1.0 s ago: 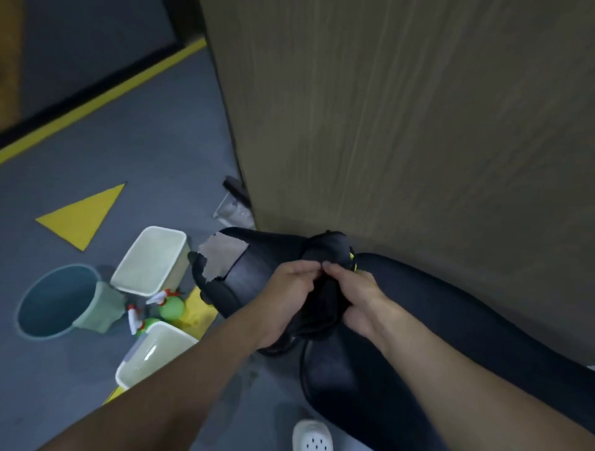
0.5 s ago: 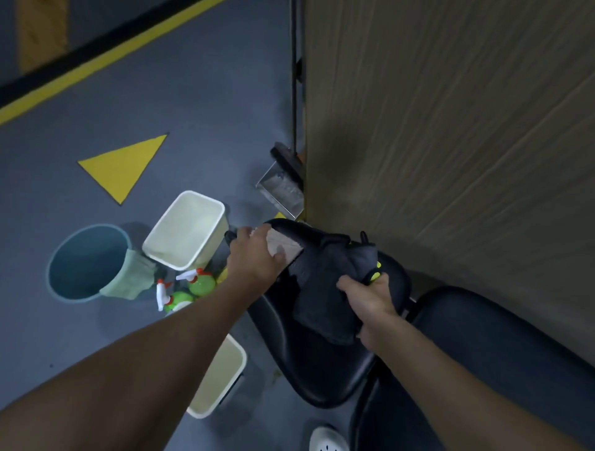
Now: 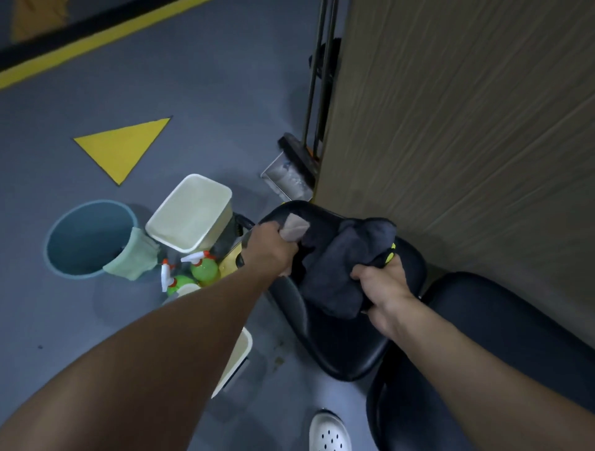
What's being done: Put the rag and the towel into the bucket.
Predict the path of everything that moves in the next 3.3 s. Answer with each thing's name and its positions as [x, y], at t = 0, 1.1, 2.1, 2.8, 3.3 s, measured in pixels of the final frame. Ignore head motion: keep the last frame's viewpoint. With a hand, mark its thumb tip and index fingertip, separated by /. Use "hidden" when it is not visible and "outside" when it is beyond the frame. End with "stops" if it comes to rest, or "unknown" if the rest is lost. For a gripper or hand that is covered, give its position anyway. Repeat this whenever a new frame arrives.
small pale gray rag: [293, 229] [177, 383] [196, 413] [195, 415] [199, 405]
dark navy towel: [346, 265] [238, 351] [237, 364] [241, 354] [241, 354]
left hand: [297, 242]/[286, 234] [182, 380]/[180, 364] [200, 395]/[197, 377] [191, 404]/[183, 408] [191, 392]/[179, 391]
right hand: [351, 271]/[364, 253] [248, 354]/[244, 343] [237, 353]/[245, 339] [205, 390]/[206, 377] [205, 390]/[197, 379]

